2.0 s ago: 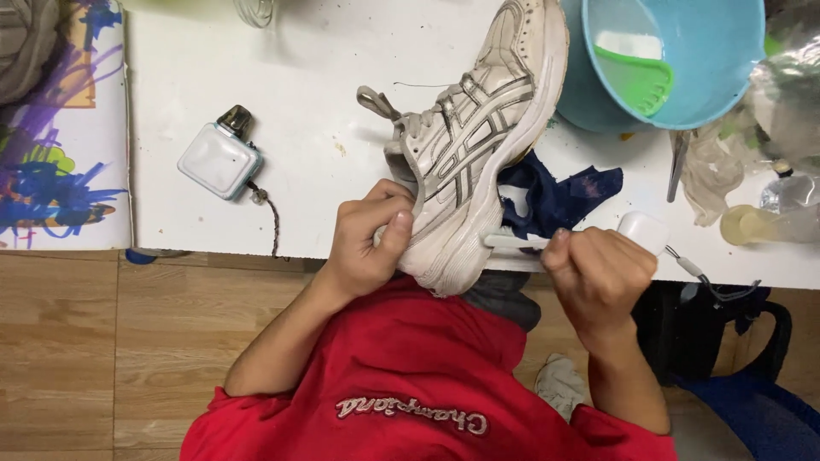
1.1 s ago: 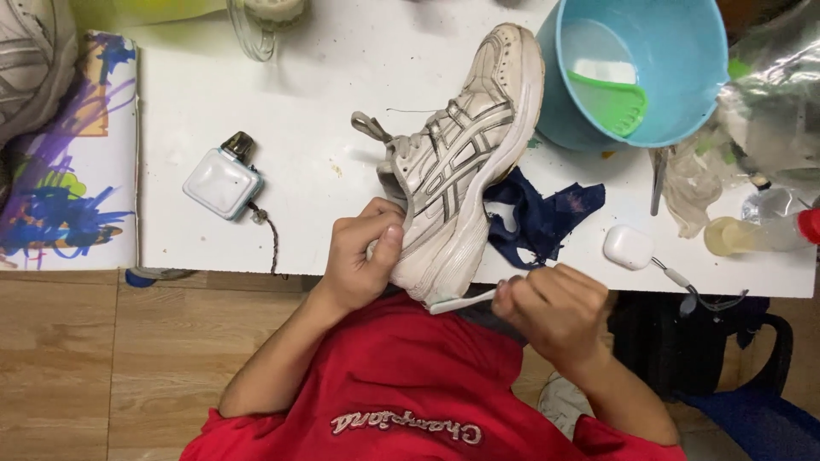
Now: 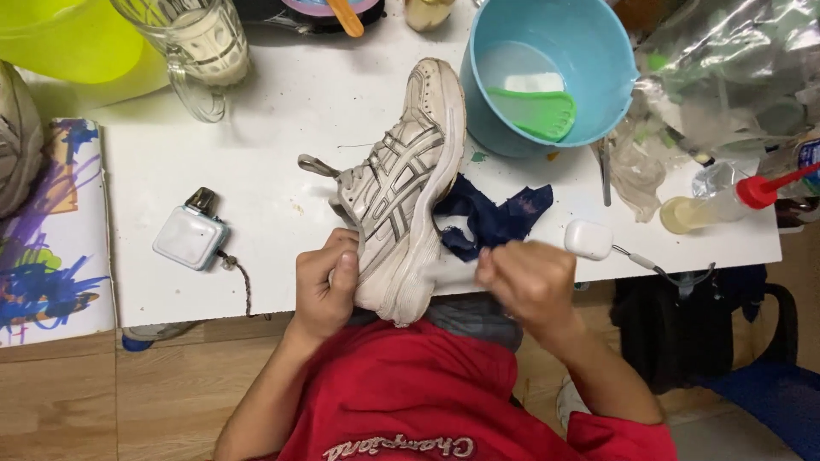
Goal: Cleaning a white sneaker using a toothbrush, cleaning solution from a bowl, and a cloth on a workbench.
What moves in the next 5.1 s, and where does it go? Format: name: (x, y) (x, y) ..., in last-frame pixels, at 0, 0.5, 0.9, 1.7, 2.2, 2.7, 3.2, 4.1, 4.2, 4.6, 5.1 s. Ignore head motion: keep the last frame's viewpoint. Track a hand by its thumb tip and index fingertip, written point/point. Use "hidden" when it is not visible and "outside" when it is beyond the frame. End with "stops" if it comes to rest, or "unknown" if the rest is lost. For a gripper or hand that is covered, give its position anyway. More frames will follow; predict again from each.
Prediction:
white toothbrush: (466, 270) (442, 308) (443, 307) (478, 249) (434, 311) (478, 247) (441, 300) (471, 271) (438, 315) (453, 298) (477, 255)
right hand: (476, 258)/(499, 287) (463, 282)/(487, 304) (458, 281)/(483, 304) (485, 247)/(504, 278) (447, 283)/(475, 309) (486, 247)/(500, 279) (461, 274)/(481, 306) (488, 259)/(500, 291) (461, 293)/(480, 314) (471, 277)/(488, 302) (496, 244)/(506, 285)

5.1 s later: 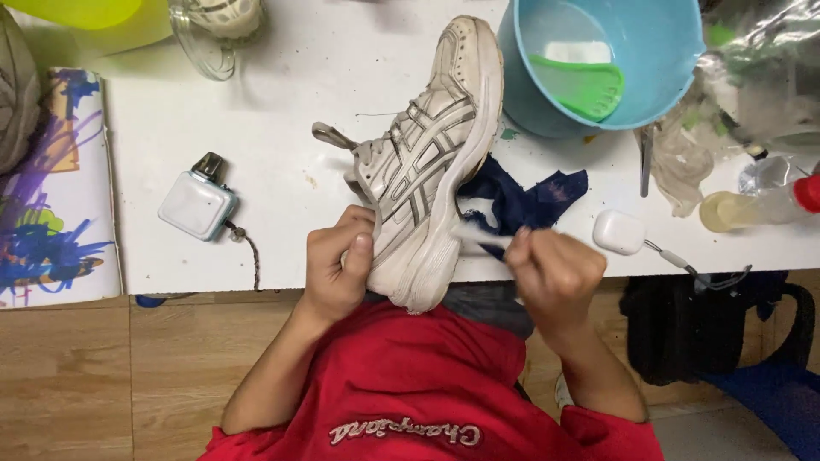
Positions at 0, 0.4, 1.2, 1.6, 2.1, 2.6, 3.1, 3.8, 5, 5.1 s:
white toothbrush: (500, 241) (468, 283) (500, 253) (469, 301) (480, 285) (458, 295) (487, 252) (499, 212) (647, 106) (653, 110)
right hand: (523, 230)/(530, 275) (499, 258)/(513, 297) (522, 237)/(532, 275) (493, 275)/(506, 304) (503, 266)/(513, 298) (478, 267)/(494, 294) (507, 237)/(515, 275) (517, 213)/(525, 252) (674, 101)/(692, 116) (662, 137)/(671, 147)

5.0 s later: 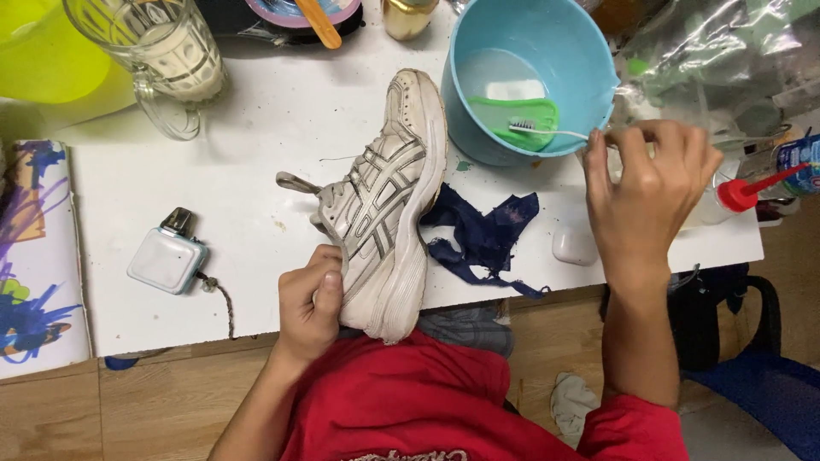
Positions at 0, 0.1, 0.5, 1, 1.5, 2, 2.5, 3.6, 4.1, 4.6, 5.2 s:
white sneaker with silver stripes: (387, 205) (388, 205) (391, 206) (392, 202) (390, 199) (390, 209) (353, 192) (350, 193) (355, 184) (359, 192) (354, 185)
torn navy blue cloth: (480, 234) (480, 234) (479, 230) (482, 232) (472, 240) (449, 243) (420, 242) (409, 265) (429, 265) (433, 235) (441, 231)
left hand: (333, 275)/(328, 303) (334, 274)/(328, 303) (336, 276)/(344, 305) (336, 278)/(343, 304) (337, 275)/(332, 302) (328, 286)/(336, 306) (309, 277)/(333, 298) (310, 272)/(327, 300) (314, 264)/(320, 298) (309, 268)/(327, 301) (311, 265)/(316, 299)
right hand: (595, 130)/(613, 141) (589, 162)/(598, 169) (476, 260)/(479, 234) (487, 259)/(496, 241) (510, 263)/(516, 261) (518, 255)/(526, 253) (401, 283)/(406, 278) (404, 305)/(382, 305) (402, 310)/(379, 304) (453, 212)/(431, 203) (604, 135)/(602, 125)

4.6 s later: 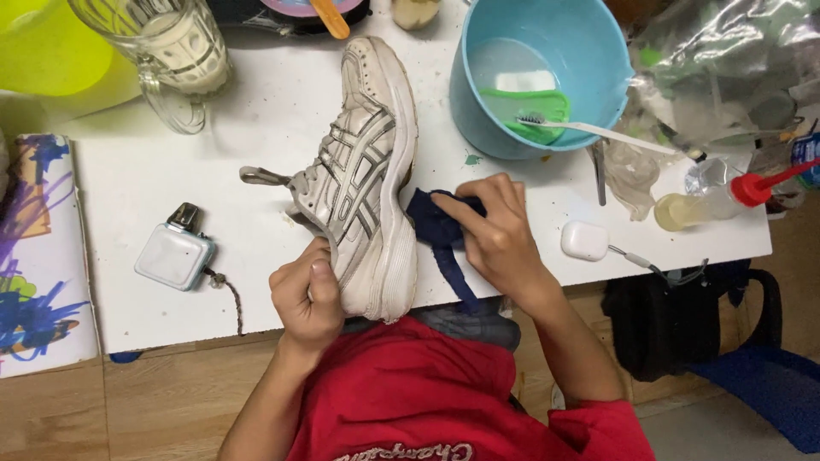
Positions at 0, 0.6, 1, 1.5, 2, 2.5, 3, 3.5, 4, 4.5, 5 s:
white sneaker with silver stripes: (366, 182) (363, 174) (363, 175) (360, 176) (361, 176) (366, 194) (375, 211) (381, 218) (382, 220) (371, 231) (370, 235)
white toothbrush: (598, 131) (581, 114) (573, 116) (565, 109) (575, 44) (571, 51) (481, 197) (470, 180) (439, 185) (391, 242) (410, 212)
left hand: (316, 259)/(333, 293) (319, 256)/(323, 290) (320, 257)/(323, 289) (318, 257)/(321, 289) (319, 257)/(323, 289) (314, 252)/(299, 290) (306, 249)/(287, 290) (306, 250)/(288, 291) (309, 253)/(289, 294) (313, 259)/(298, 300) (312, 263)/(294, 302)
right hand: (462, 203)/(439, 194) (617, 125)/(616, 115) (602, 115)/(591, 113) (583, 95)/(585, 90) (599, 39)/(606, 46) (595, 38)/(607, 40) (505, 163)/(532, 183) (477, 171)/(516, 144) (419, 177)/(463, 159) (393, 199)/(403, 207) (353, 265)/(400, 248)

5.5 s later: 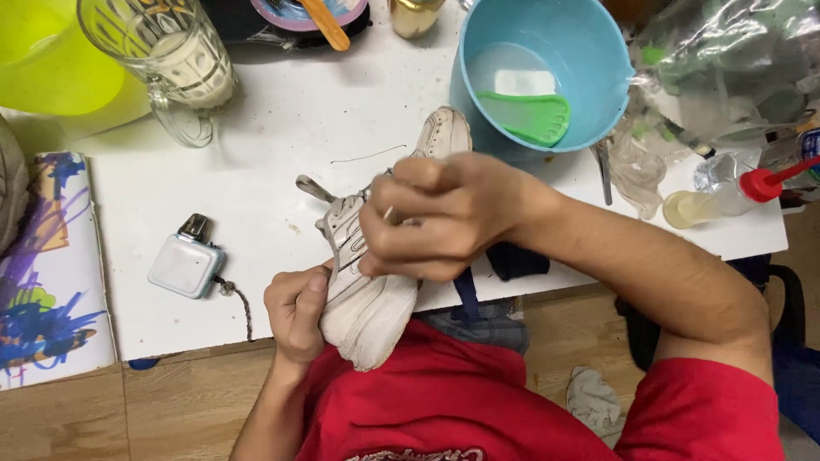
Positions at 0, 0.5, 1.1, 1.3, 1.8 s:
white sneaker with silver stripes: (361, 243) (364, 246) (374, 240) (367, 242) (382, 217)
white toothbrush: (388, 214) (378, 189) (410, 172) (390, 227) (376, 278)
right hand: (357, 271)/(378, 239) (349, 257)/(383, 224) (360, 250)/(395, 219) (353, 279)/(385, 258) (361, 296)/(385, 284)

